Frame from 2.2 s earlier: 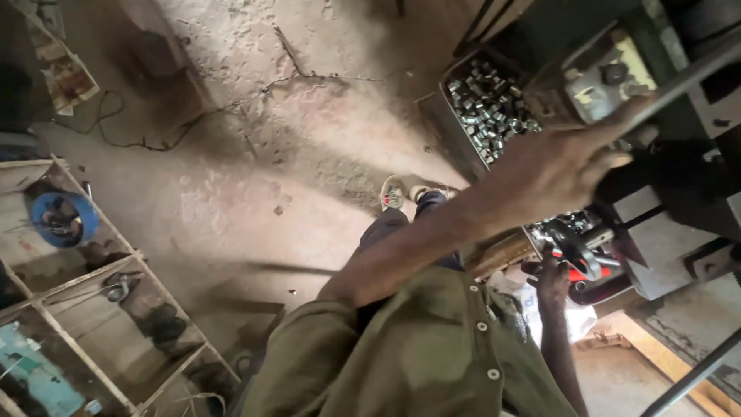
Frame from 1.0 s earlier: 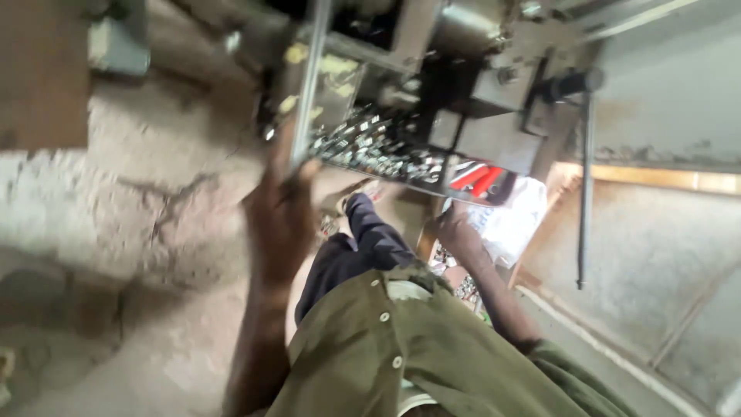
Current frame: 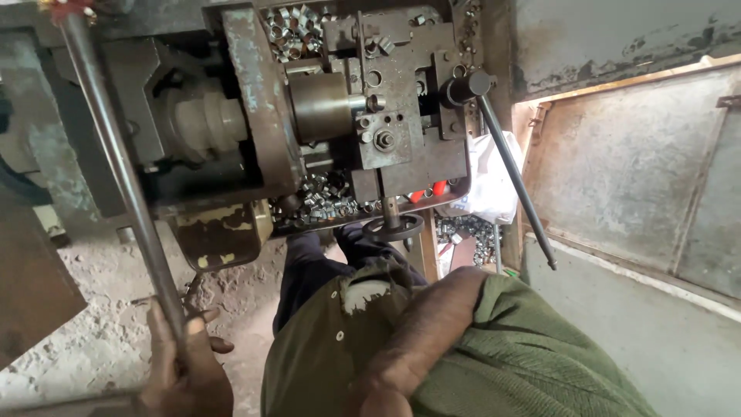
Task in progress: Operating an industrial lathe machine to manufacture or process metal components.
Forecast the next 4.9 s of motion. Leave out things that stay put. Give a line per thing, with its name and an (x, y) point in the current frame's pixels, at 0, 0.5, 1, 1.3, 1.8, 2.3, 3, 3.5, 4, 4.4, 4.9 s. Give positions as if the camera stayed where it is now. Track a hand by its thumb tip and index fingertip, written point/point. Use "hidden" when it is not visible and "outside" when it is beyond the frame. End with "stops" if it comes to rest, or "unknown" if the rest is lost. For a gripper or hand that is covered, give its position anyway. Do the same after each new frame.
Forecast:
long steel lever with red cloth: (125, 185) (121, 177) (89, 200) (184, 155) (107, 197) (90, 204) (97, 203) (81, 199) (75, 204) (67, 211) (71, 204)
left hand: (191, 323)/(147, 298) (174, 333)/(136, 307) (151, 354)/(114, 329) (195, 318)/(169, 294) (146, 338)/(129, 328) (132, 344)/(131, 335) (131, 340)/(120, 333) (125, 347)/(118, 344) (125, 347)/(119, 345) (121, 353)/(116, 352) (122, 348)/(113, 346)
right hand: (368, 223)/(357, 230) (371, 195)/(354, 205) (421, 277)/(368, 295) (406, 252)/(349, 291) (397, 65)/(393, 40) (375, 92)/(362, 70) (374, 91)/(360, 79) (430, 67)/(422, 56) (397, 122)/(404, 109) (419, 101)/(426, 93) (420, 64)/(447, 64)

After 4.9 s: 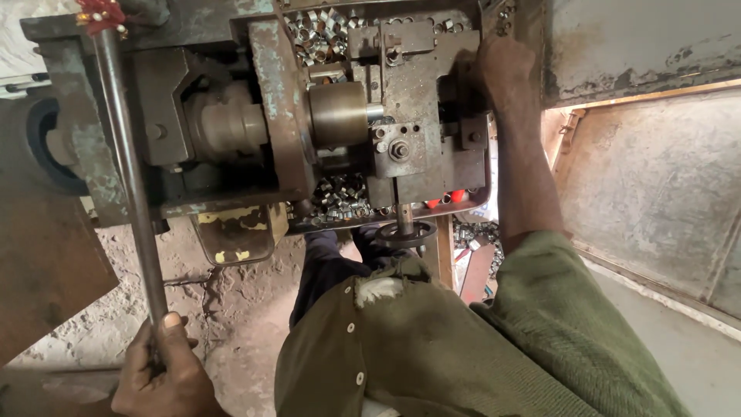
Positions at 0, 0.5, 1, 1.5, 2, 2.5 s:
long steel lever with red cloth: (132, 185) (140, 183) (155, 183) (150, 191) stops
right hand: (462, 57)/(490, 57) (459, 51)/(478, 62) (392, 224)/(393, 222) (349, 174)/(340, 152) (334, 148)/(322, 127) (337, 166)/(333, 158)

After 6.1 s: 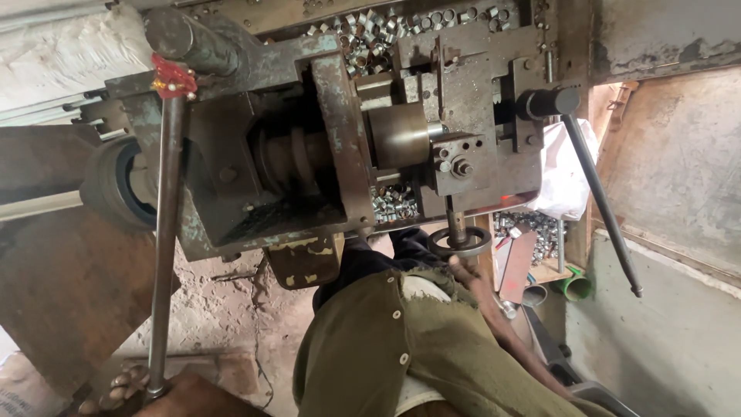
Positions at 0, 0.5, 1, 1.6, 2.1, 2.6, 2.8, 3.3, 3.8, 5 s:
long steel lever with red cloth: hidden hidden (166, 239) (171, 223) (172, 234) (163, 239) (165, 238) (165, 237) (168, 236) (170, 229)
right hand: (456, 252)/(450, 253) (504, 244)/(474, 253) (513, 236)/(485, 261) (446, 244)/(447, 237) (459, 251)/(442, 244) (466, 262)/(461, 249) (453, 249)/(451, 238) (506, 237)/(481, 265) (494, 238)/(476, 256) (459, 258)/(458, 245)

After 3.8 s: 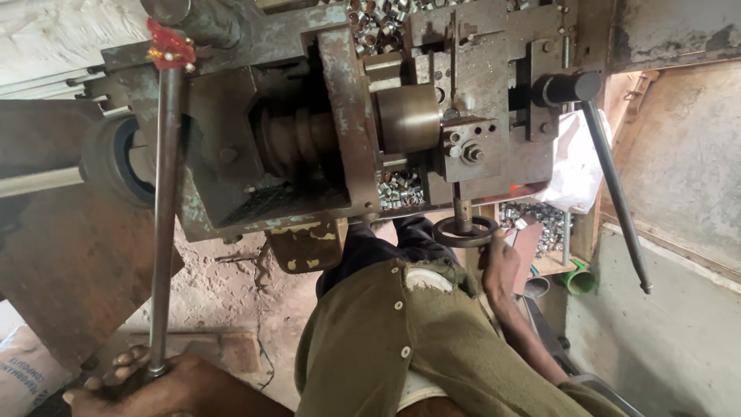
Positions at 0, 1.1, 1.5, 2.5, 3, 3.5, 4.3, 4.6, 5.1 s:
long steel lever with red cloth: (164, 213) (167, 206) (167, 206) (166, 203) (159, 195) (170, 197) (165, 183) (170, 170) (156, 172)
black lathe handwheel: (465, 231) (465, 227) (465, 227) (466, 224) (459, 220) (462, 220) (455, 206) (452, 192) (441, 190)
left hand: (65, 398)/(85, 375) (95, 383)/(73, 372) (72, 393)/(77, 371) (93, 381)/(87, 365) (112, 371)/(72, 378) (152, 340)/(98, 378) (114, 362)/(101, 351) (109, 350)/(138, 323) (130, 316)/(151, 315)
right hand: (496, 230)/(476, 247) (459, 248)/(460, 235) (447, 241)/(445, 237) (437, 235)/(442, 229) (448, 245)/(446, 233) (449, 226)/(442, 221) (443, 217)/(427, 209) (435, 208)/(423, 200) (430, 210)/(418, 196)

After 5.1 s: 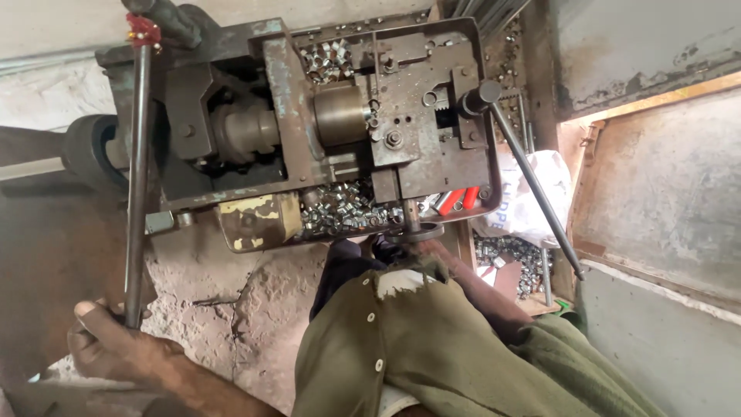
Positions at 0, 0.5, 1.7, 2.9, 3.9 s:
long steel lever with red cloth: (138, 183) (140, 174) (143, 182) (148, 184) (150, 202)
left hand: (86, 313)/(107, 316) (114, 298)/(127, 293) (120, 303)/(133, 299) (113, 304)/(132, 302) (114, 311)/(133, 306)
right hand: (406, 252)/(394, 239) (407, 253)/(397, 239) (445, 92)/(423, 74) (441, 63)/(398, 75) (463, 259)/(469, 253)

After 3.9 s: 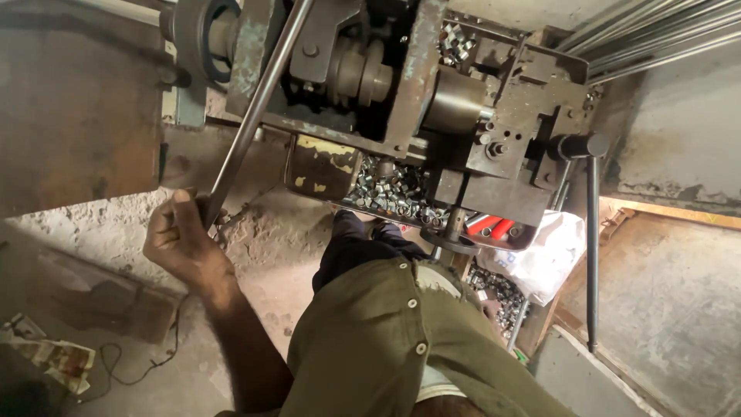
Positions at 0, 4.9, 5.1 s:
black lathe handwheel: (449, 241) (454, 278) (460, 272)
right hand: (477, 287)/(482, 284) (428, 283)/(431, 282) (462, 308)/(445, 306)

